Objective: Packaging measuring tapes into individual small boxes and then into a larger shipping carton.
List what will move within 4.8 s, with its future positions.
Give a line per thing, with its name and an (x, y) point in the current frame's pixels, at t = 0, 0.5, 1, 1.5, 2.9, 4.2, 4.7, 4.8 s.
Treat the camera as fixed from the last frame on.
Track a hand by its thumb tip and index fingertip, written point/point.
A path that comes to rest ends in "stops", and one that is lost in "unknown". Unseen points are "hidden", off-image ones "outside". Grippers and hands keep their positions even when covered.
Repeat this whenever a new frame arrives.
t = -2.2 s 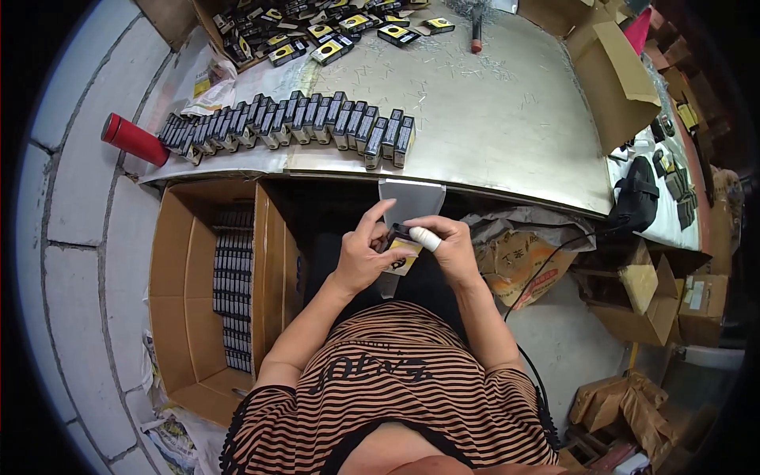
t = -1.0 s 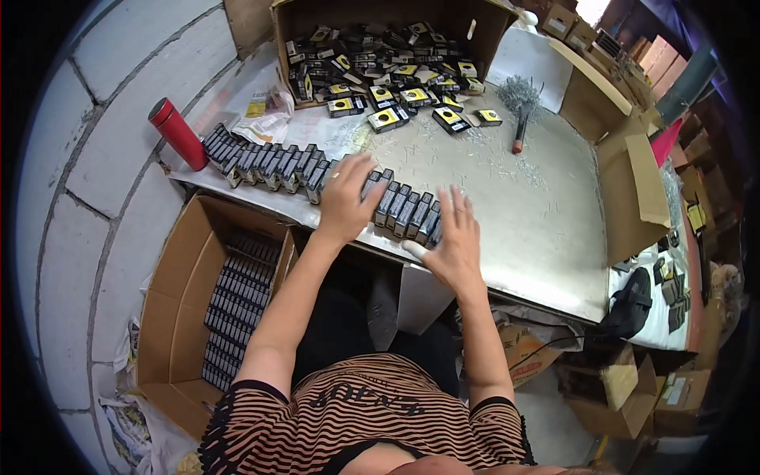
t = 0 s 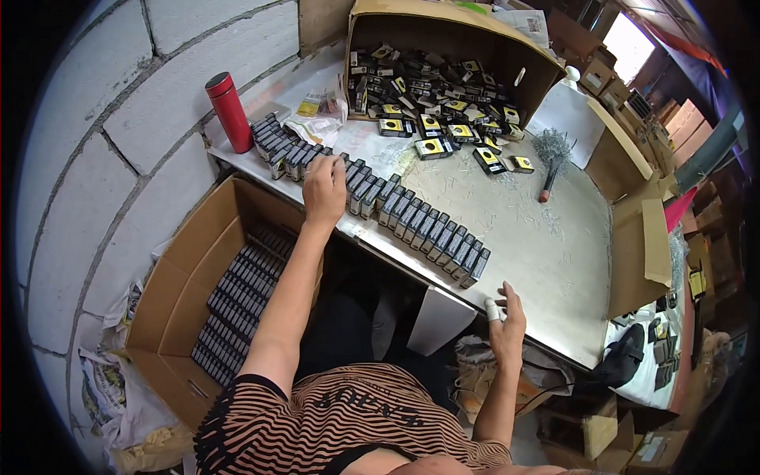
small black and yellow box: (476, 268) (479, 263) (509, 264) (544, 273) hidden hidden hidden hidden
long row of small black boxes: (407, 215) (414, 220) (436, 220) (468, 246) (264, 270) (266, 264) (284, 273) (289, 272)
left hand: (345, 163)/(340, 158) (371, 171)/(352, 162) (398, 174)/(381, 154) (415, 220)/(402, 197) (209, 252)/(209, 254) (319, 284)/(312, 263) (250, 250)/(241, 255) (254, 249)/(245, 253)
right hand: (487, 302)/(506, 282) (470, 257)/(484, 258) (484, 254)/(514, 247) (515, 276)/(534, 268) (323, 271)/(323, 279) (351, 288)/(343, 271) (387, 328)/(374, 312) (386, 327)/(372, 311)

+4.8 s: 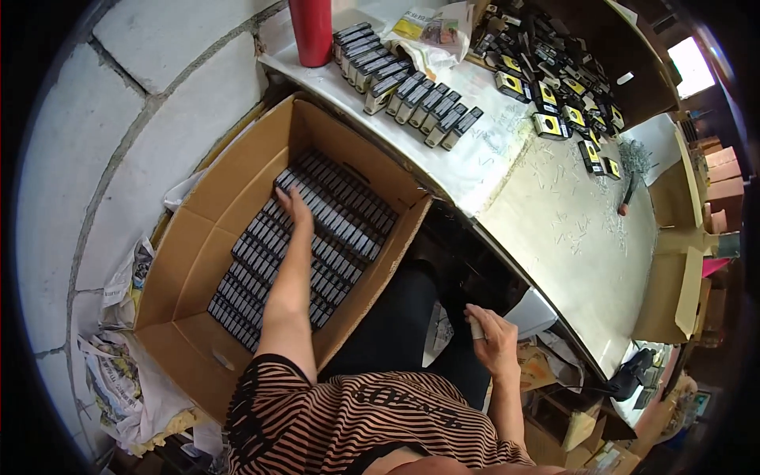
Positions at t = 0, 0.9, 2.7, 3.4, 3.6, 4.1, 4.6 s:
magnetic wand with red tip: (627, 195) (627, 195) (643, 261) (698, 259) (703, 237) (697, 220) (677, 243)
left hand: (291, 185)/(278, 188) (469, 187)/(483, 162) (508, 179)/(516, 165) stops
right hand: (478, 322)/(472, 306) (611, 218)/(619, 214) (630, 271)/(624, 272) (698, 250)/(690, 254) (702, 227)/(695, 233) (692, 213)/(686, 220) (676, 235)/(671, 239)

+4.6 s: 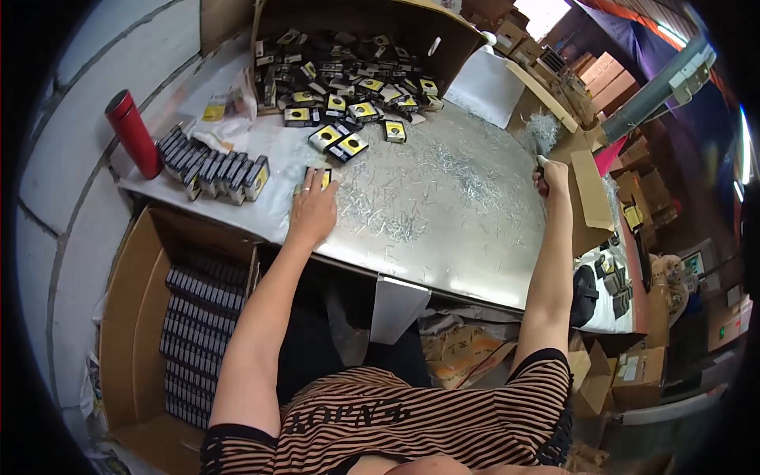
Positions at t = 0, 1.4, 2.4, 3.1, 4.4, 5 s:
magnetic wand with red tip: (540, 160) (537, 207) stops
small black and yellow box: (318, 179) (314, 180) (317, 181) (310, 181) (320, 192) (314, 239)
clump of metal clips: (473, 183) (471, 177) (532, 172) (520, 132) hidden hidden
left hand: (329, 201)/(331, 185) (321, 205)/(326, 188) (328, 202)/(332, 187) (322, 203)/(312, 173) (331, 201)/(320, 168) (317, 234)/(307, 221)
right hand: (538, 155)/(535, 161) (461, 183)/(469, 165) (538, 157)/(533, 151) (520, 132)/(517, 127) (520, 128)/(517, 123) (488, 270)/(510, 257)

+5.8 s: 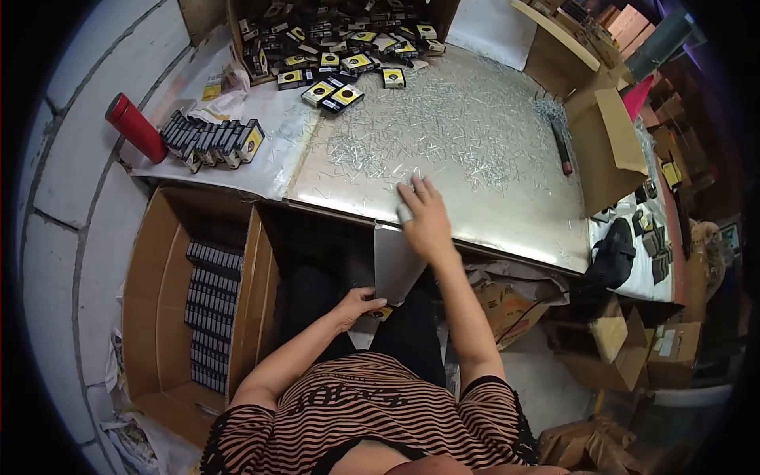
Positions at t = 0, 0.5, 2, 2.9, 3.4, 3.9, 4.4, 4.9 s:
small black and yellow box: (380, 311) (384, 312) (376, 343) (372, 301) (298, 159) (274, 138) stops
small black and yellow box: (342, 99) (342, 99) (342, 99) (342, 99) (342, 99) (351, 95) (363, 225) (380, 307)
small bunch of metal clips: hidden hidden hidden hidden (356, 154) (431, 195) (418, 201) hidden
left hand: (385, 301)/(388, 293) (378, 319)/(388, 293) (383, 354)/(371, 326) (379, 296)/(366, 246) (321, 143)/(305, 132) (354, 110)/(340, 95) (356, 207)/(367, 198) (384, 309)/(387, 300)
right hand: (411, 210)/(411, 184) (430, 293)/(418, 275) (398, 330)/(383, 283) (384, 279)/(380, 274) (355, 201)/(354, 170) (443, 209)/(440, 191) (427, 189)/(430, 176) (404, 240)/(404, 207)

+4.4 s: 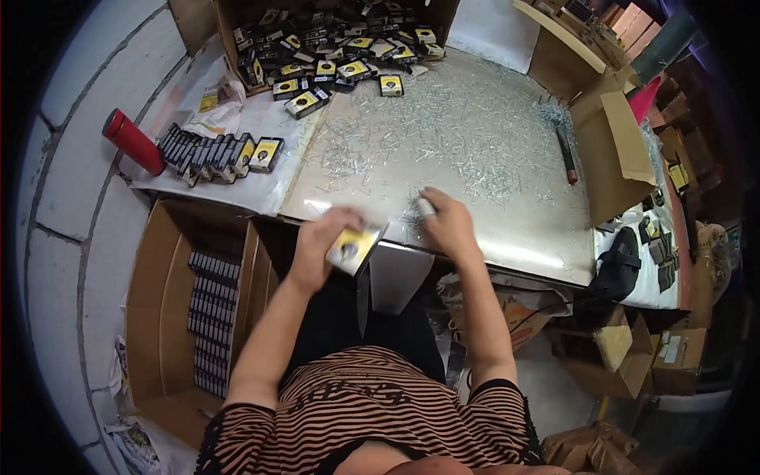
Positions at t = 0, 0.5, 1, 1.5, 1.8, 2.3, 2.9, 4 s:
small black and yellow box: (353, 247) (378, 321) (373, 332) (370, 333) (368, 323) (368, 321) (279, 156) (267, 154)
small black and yellow box: (305, 103) (305, 103) (305, 103) (305, 103) (305, 103) (305, 103) (305, 103) (355, 315)
left hand: (346, 229)/(359, 217) (382, 323)/(385, 313) (376, 332)/(380, 321) (380, 333)/(368, 294) (375, 320)/(353, 267) (377, 311)/(362, 261) (291, 153)/(267, 144) (369, 314)/(368, 307)
right hand: (424, 204)/(427, 189) (399, 257)/(399, 223) (425, 316)/(417, 302) (386, 308)/(369, 284) (377, 302)/(370, 297) (383, 295)/(377, 287) (346, 200)/(340, 167) (404, 235)/(400, 200)

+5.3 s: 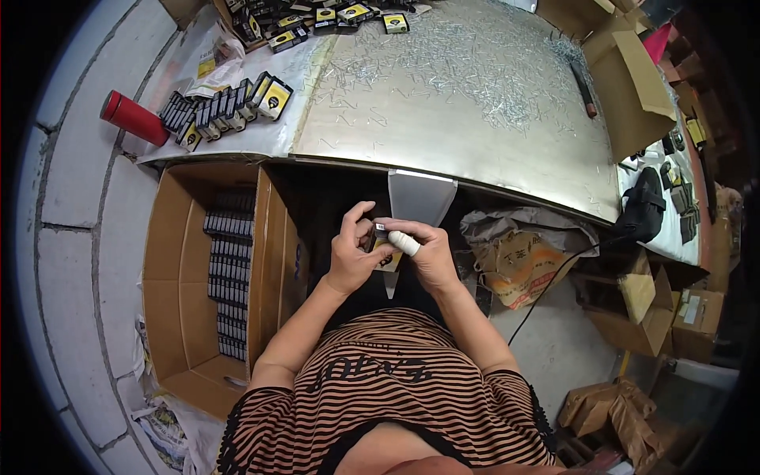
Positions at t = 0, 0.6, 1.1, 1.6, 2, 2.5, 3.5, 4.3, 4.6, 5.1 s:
small black and yellow box: (386, 249) (384, 177) (280, 107) stops
small black and yellow box: (287, 39) (287, 39) (297, 41) (352, 149) (399, 260) (394, 271) (406, 218) (403, 197) (387, 199) (377, 223)
small bunch of metal clips: hidden hidden (357, 80) (431, 137) hidden hidden hidden hidden hidden hidden
left hand: (398, 246)/(372, 205) (386, 157)/(381, 139) (294, 56)/(286, 40) (352, 138)/(355, 127) (409, 262)/(410, 255) (404, 278)/(410, 264) (200, 169)/(188, 154) (365, 165)/(355, 125) (383, 201)/(359, 158) (385, 218)/(365, 183)
right hand: (395, 231)/(385, 222) (401, 165)/(393, 149) (344, 108)/(341, 81) (452, 157)/(443, 128) (409, 169)/(407, 143) (413, 273)/(399, 261) (428, 208)/(420, 198) (433, 185)/(426, 175) (438, 170)/(414, 164) (396, 198)/(380, 189)

